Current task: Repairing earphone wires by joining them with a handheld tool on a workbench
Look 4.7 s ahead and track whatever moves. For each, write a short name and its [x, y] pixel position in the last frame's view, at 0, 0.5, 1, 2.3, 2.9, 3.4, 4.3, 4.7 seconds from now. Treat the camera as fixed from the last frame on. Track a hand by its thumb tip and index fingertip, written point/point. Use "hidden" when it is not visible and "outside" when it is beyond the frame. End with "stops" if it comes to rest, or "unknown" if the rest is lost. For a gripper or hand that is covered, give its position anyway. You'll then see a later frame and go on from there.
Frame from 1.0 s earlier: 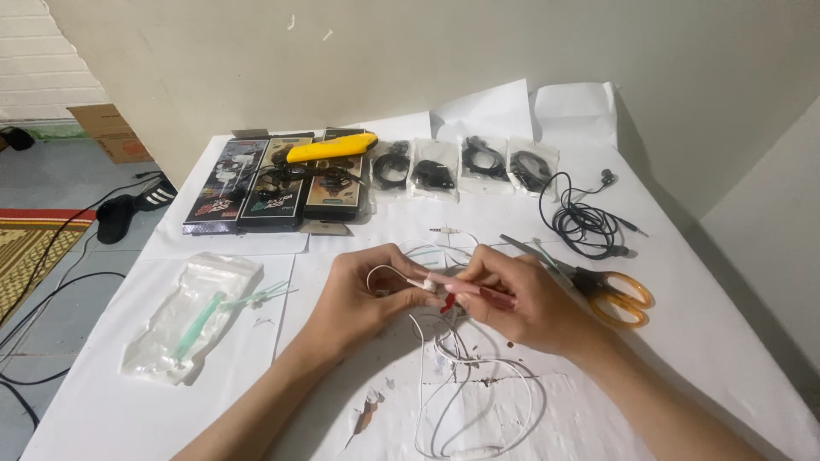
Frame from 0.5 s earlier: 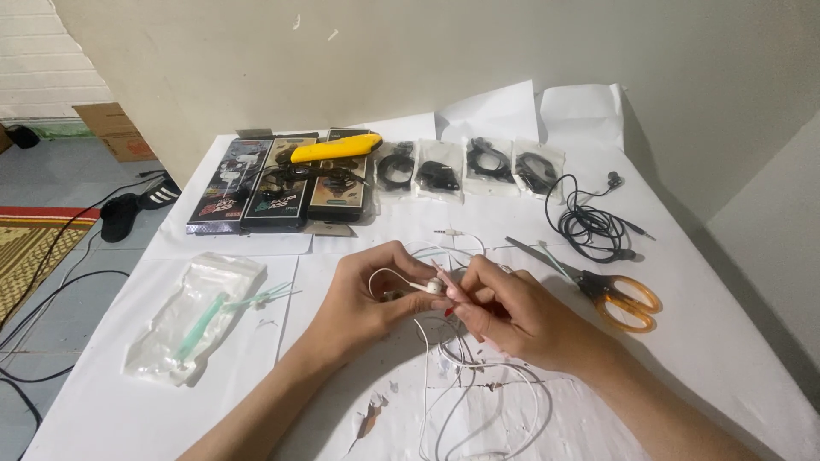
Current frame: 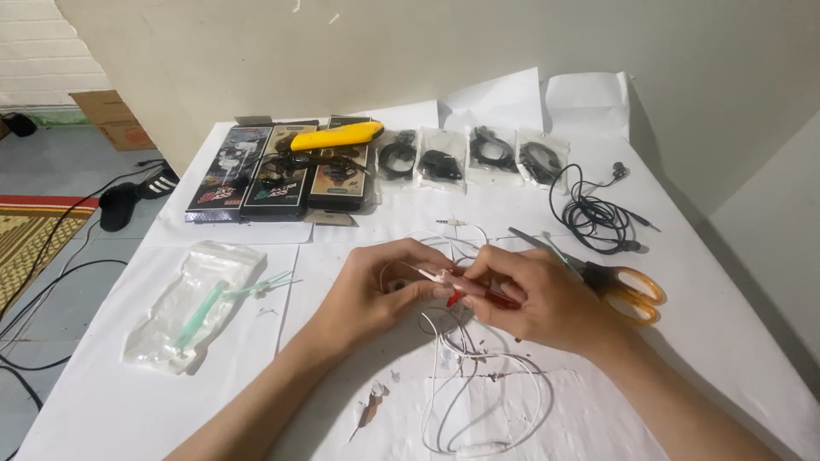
left hand: [456, 295]/[457, 261] [456, 303]/[452, 272] [453, 295]/[459, 265] [458, 303]/[455, 285] [459, 302]/[454, 285] [459, 306]/[455, 285] [453, 302]/[446, 288] [450, 303]/[444, 287]
right hand: [469, 304]/[474, 295] [467, 311]/[464, 299] [470, 302]/[476, 288] [470, 314]/[481, 315] [469, 306]/[477, 313] [470, 313]/[480, 315] [468, 319]/[480, 315] [463, 321]/[479, 320]

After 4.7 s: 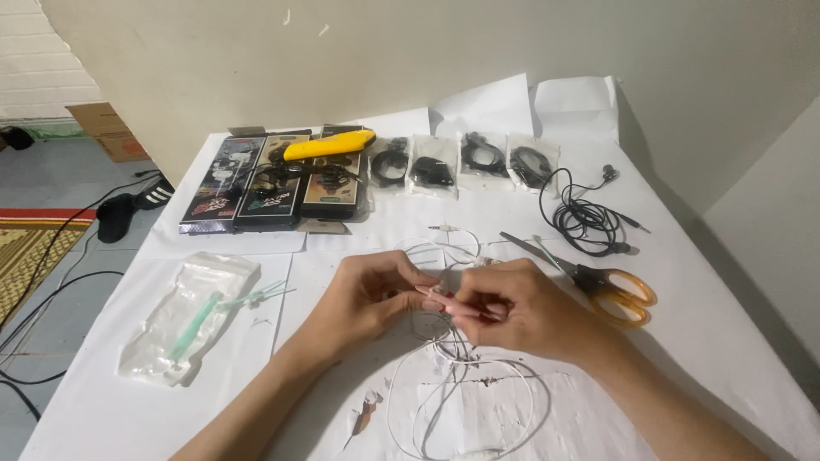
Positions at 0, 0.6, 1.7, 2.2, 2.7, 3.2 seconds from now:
left hand: [441, 309]/[434, 293] [442, 304]/[436, 291] [440, 306]/[436, 287] [444, 305]/[444, 281] [445, 306]/[445, 279] [439, 298]/[436, 283]
right hand: [453, 326]/[469, 325] [464, 318]/[477, 319] [460, 311]/[479, 315] [461, 317]/[477, 317] [464, 316]/[481, 319] [464, 314]/[481, 312]

